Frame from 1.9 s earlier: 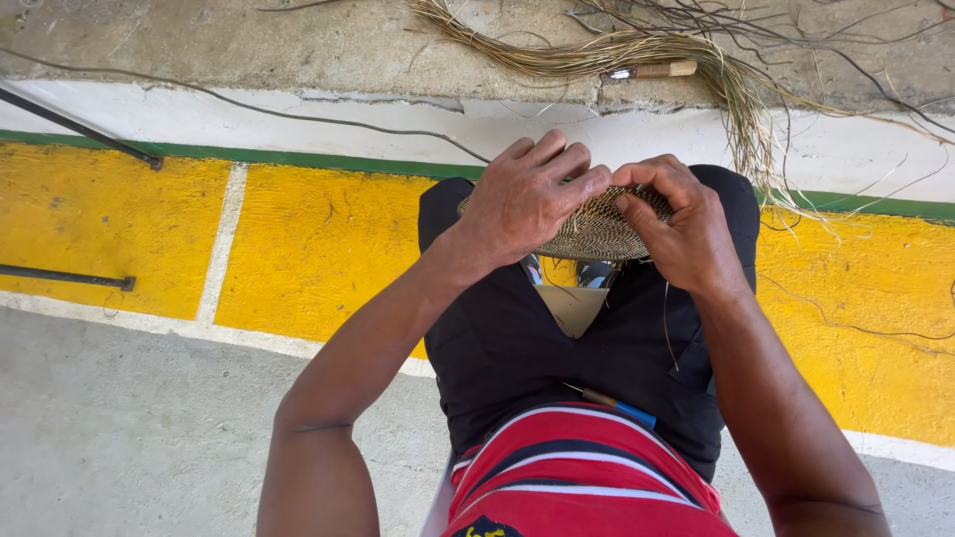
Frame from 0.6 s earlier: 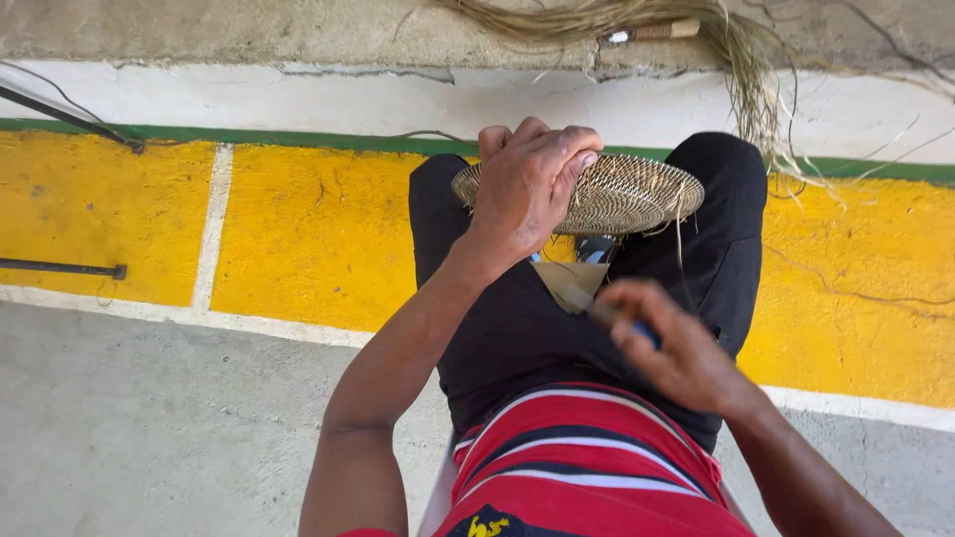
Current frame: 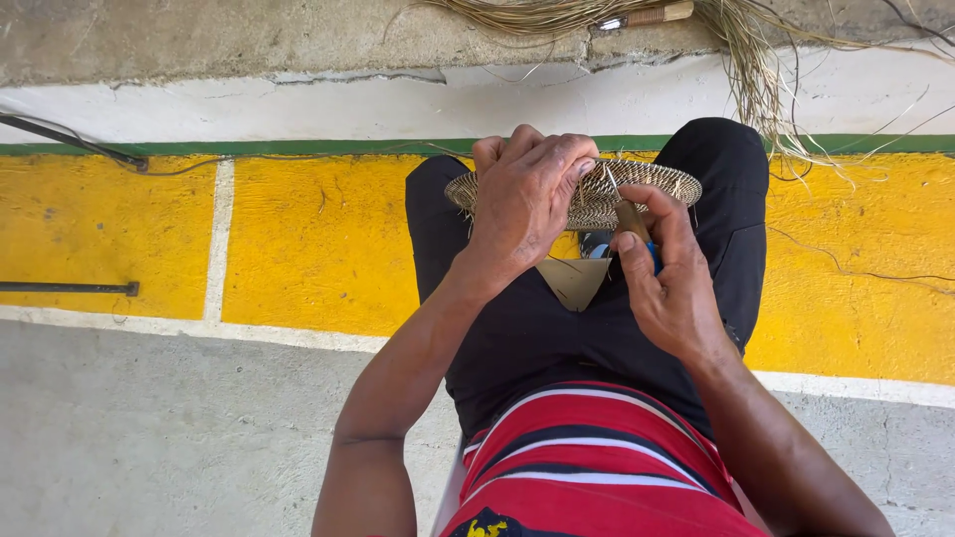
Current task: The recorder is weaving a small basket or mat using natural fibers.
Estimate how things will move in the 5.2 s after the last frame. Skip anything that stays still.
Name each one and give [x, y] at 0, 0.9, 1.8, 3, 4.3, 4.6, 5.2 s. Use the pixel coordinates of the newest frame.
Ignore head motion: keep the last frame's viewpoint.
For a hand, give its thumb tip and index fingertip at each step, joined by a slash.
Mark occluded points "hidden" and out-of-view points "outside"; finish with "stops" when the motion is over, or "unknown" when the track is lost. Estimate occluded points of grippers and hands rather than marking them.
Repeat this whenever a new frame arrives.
round woven fiber mat: [576, 194] [579, 195] [569, 189] [553, 174] [562, 185] [554, 189] [550, 184]
blue-handled awl: [634, 230] [638, 230] [625, 372] [636, 380] stops
long pale fiber strand: hidden hidden hidden [690, 151] [631, 117] [603, 125] [810, 120]
left hand: [588, 166]/[594, 154] [594, 174]/[594, 163] [586, 163]/[591, 156] [579, 186]/[588, 155] [588, 147]/[587, 115] [587, 149]/[584, 138] [591, 140]/[582, 71]
right hand: [623, 235]/[626, 193] [625, 238]/[629, 191] [632, 372]/[625, 353] [757, 36]/[761, 48] [666, 103]/[672, 92] [622, 119]/[627, 105] [947, 49]/[947, 66]

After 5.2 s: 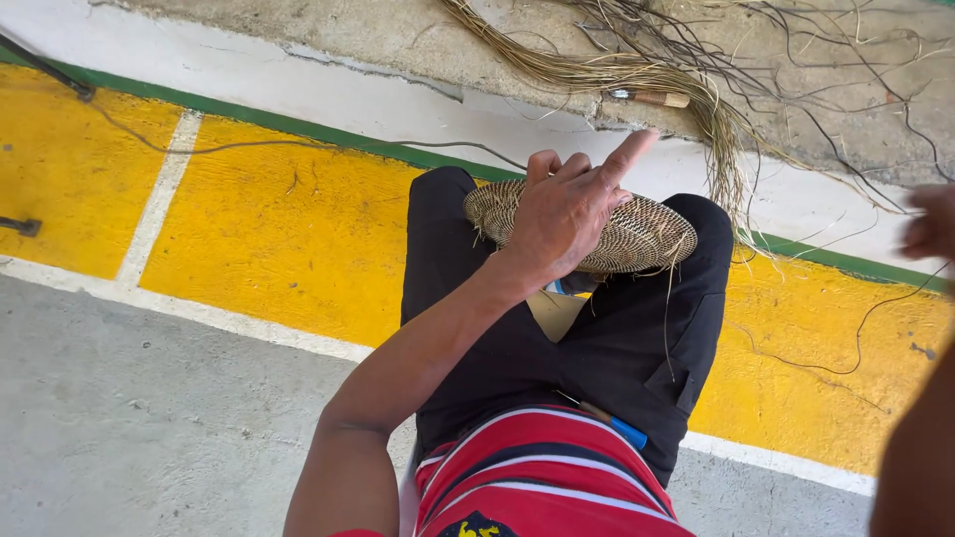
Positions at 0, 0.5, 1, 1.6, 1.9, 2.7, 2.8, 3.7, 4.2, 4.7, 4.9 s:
wooden-handled knife: [649, 97] [649, 97] [649, 97] [649, 97] [649, 97] [636, 108] [633, 117] [654, 158] [657, 159] [667, 155] [673, 152]
long pale fiber strand: [776, 227] [664, 213] [747, 243] [667, 225] [649, 203] [645, 158] [644, 156] [634, 153] [639, 166] stops
left hand: [625, 198]/[644, 139] [615, 206]/[626, 195] [618, 207]/[625, 196] [615, 200]/[638, 135] [621, 201]/[640, 161] [620, 189]/[612, 178] [617, 181]/[611, 181] [623, 161]/[624, 185] [629, 168]/[632, 193] [630, 173]/[628, 197] [630, 175]/[628, 200]
right hand: [887, 200]/[883, 212] [720, 230]/[695, 236] [872, 300]/[843, 278] [711, 224]/[712, 217] [690, 212]/[672, 208] [638, 122]/[634, 111] [639, 123]/[639, 112] [658, 163]/[645, 143] [654, 170]/[664, 146] [665, 163]/[678, 131] [671, 159]/[683, 130]

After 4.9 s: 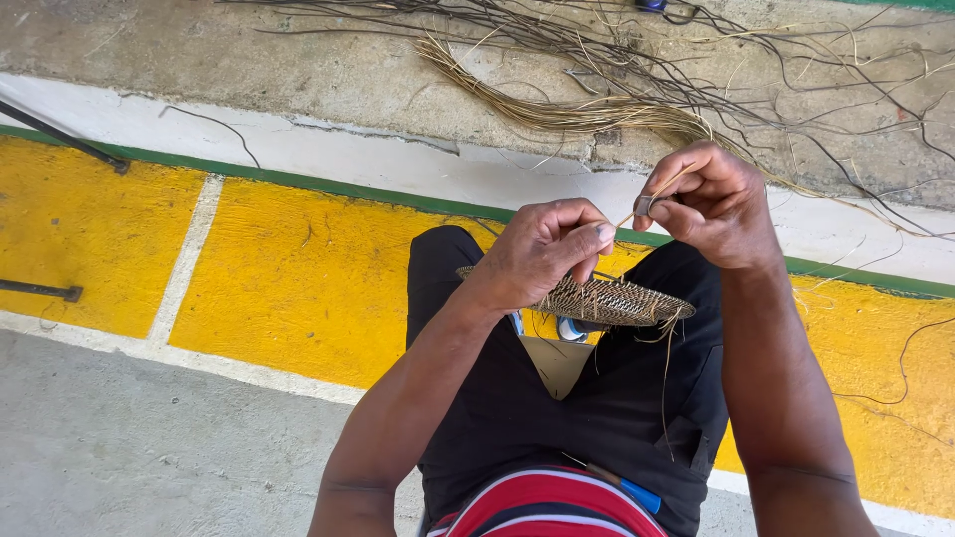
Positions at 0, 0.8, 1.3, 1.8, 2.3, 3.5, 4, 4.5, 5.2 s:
wooden-handled knife: [651, 206] [637, 220] [642, 225] [653, 231] [705, 208] [633, 231] [652, 249] [653, 156] [643, 160]
long pale fiber strand: [627, 219] [612, 218] [619, 223] [625, 232] [619, 239] [609, 239] [617, 253] [626, 275] [618, 289]
left hand: [608, 232]/[610, 253] [605, 233]/[598, 223] [608, 242]/[605, 226] [610, 246]/[606, 229] [589, 237]/[588, 226] [594, 244]/[604, 260] [591, 260]/[599, 277] [601, 286]/[598, 279] [599, 282]/[607, 259]
right hand: [652, 208]/[661, 181] [639, 225]/[633, 206] [650, 231]/[642, 209] [660, 238]/[645, 209] [706, 215]/[689, 197] [634, 244]/[629, 211] [660, 263]/[642, 236] [624, 150]/[618, 153] [642, 268]/[633, 282]

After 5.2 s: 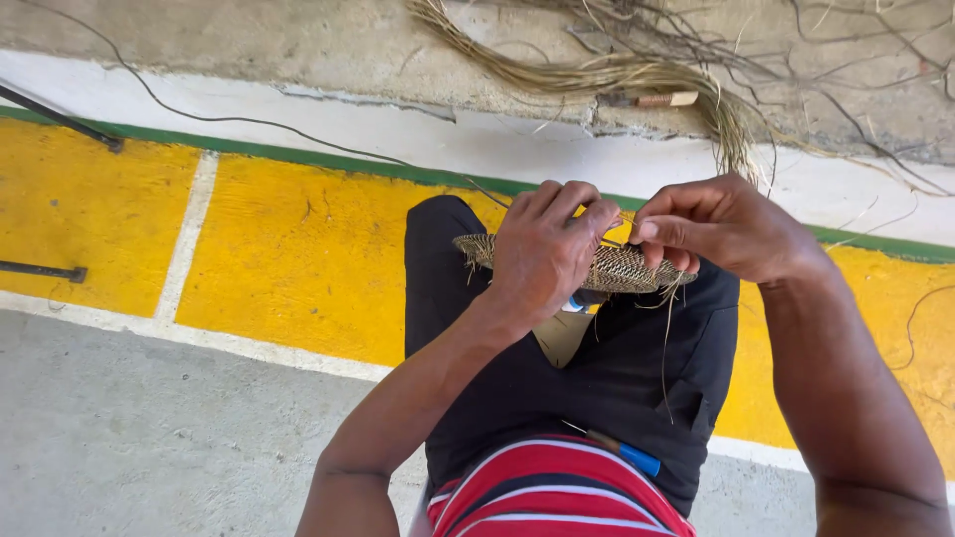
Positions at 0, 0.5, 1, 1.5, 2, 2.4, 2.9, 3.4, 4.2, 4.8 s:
round woven fiber mat: [579, 264] [572, 249] [564, 243] [560, 240] [560, 242] [560, 258] [556, 272] [552, 267] [566, 256] [570, 256]
long pale fiber strand: [624, 239] [651, 236] [718, 262] [731, 276] [725, 268] [717, 287] [711, 328] [744, 331] [757, 318] [728, 245]
left hand: [604, 231]/[611, 207] [594, 238]/[592, 208] [594, 222]/[593, 202] [596, 219]/[616, 201] [589, 213]/[613, 205] [555, 250]/[564, 227] [540, 268]/[517, 250] [537, 253]/[522, 237] [580, 247]/[576, 222] [598, 247]/[593, 232]
right hand: [649, 216]/[640, 231] [702, 219]/[699, 211] [615, 241]/[633, 237] [607, 225]/[622, 223] [606, 222]/[623, 219] [615, 255]/[620, 237] [614, 285]/[606, 268] [611, 271]/[604, 254] [610, 251]/[606, 220] [642, 153]/[640, 156]

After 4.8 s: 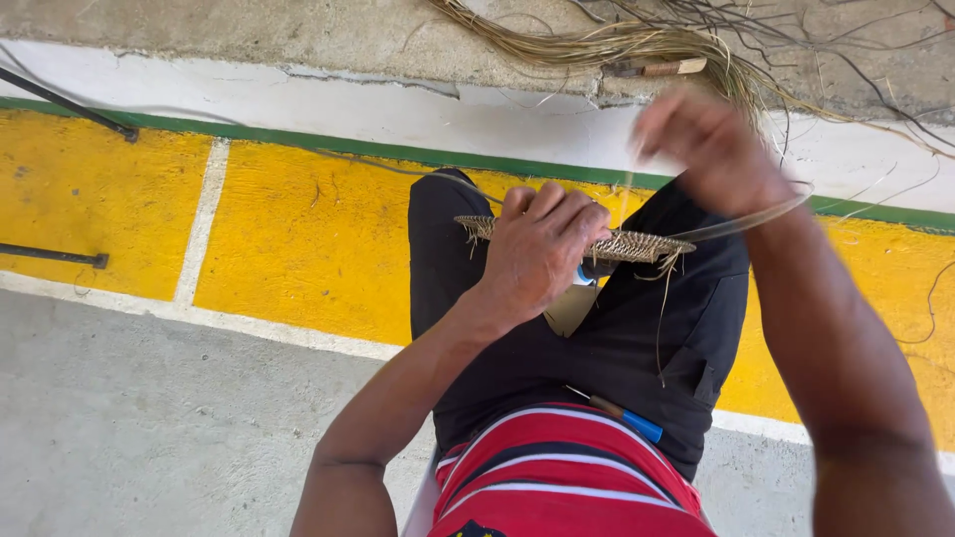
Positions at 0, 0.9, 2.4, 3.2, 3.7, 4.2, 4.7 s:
round woven fiber mat: [576, 240] [565, 218] [570, 216] [567, 213] [569, 216] stops
long pale fiber strand: [731, 227] [655, 109] hidden [668, 236] [653, 171] [790, 160] [713, 283]
left hand: [603, 231]/[597, 216] [612, 191]/[609, 184] [607, 185]/[614, 179] [609, 177]/[617, 170] [628, 183]/[620, 175] [626, 192]/[620, 175] [616, 167]/[608, 163]
right hand: [645, 138]/[644, 142] outside/[677, 21] unknown

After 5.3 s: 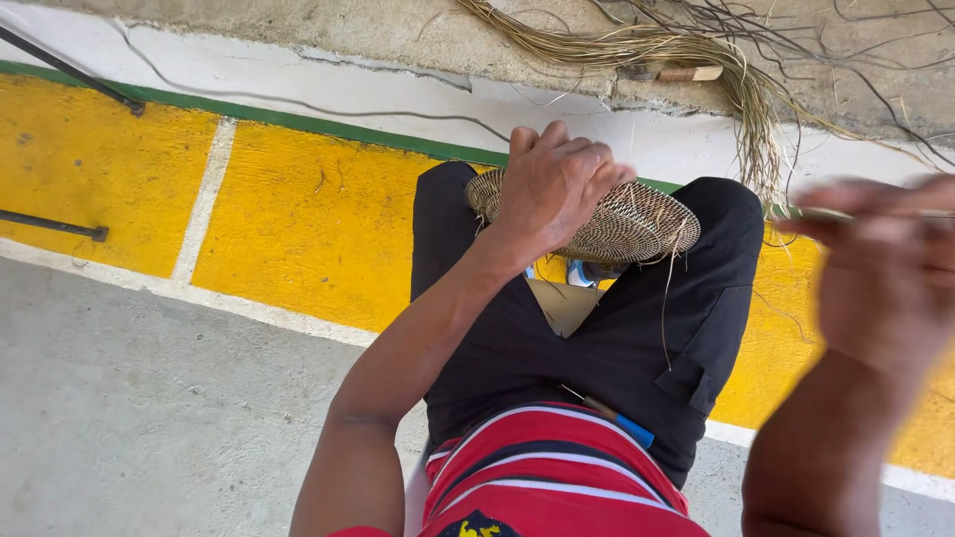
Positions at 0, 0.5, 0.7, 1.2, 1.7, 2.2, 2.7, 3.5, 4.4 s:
long pale fiber strand: [716, 206] [712, 250] [711, 252] [706, 251] [684, 252] [682, 244] [624, 288] [634, 262] [647, 120]
left hand: [637, 181]/[604, 179] [622, 193]/[629, 161] [621, 192]/[634, 161] [623, 192]/[638, 160] [613, 179]/[638, 164] [616, 179]/[642, 167] [618, 189]/[648, 179] [616, 191]/[645, 177] [617, 185]/[641, 174]
right hand: [819, 213]/[831, 199] [639, 204]/[646, 202] [636, 202]/[642, 200] [636, 199]/[640, 194] [630, 195]/[643, 186] [634, 197]/[646, 187] [649, 176]/[633, 170] [667, 83]/[655, 98] outside

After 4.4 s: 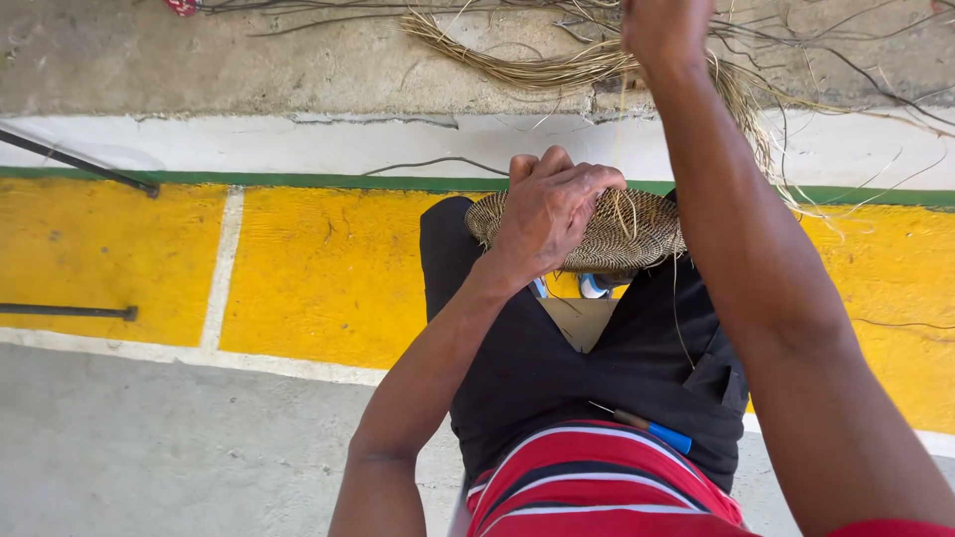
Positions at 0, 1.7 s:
long pale fiber strand: [622, 134] [612, 96]
left hand: [603, 199]/[623, 186] [595, 188]/[601, 172]
right hand: outside/[629, 14] [848, 64]/[762, 122]

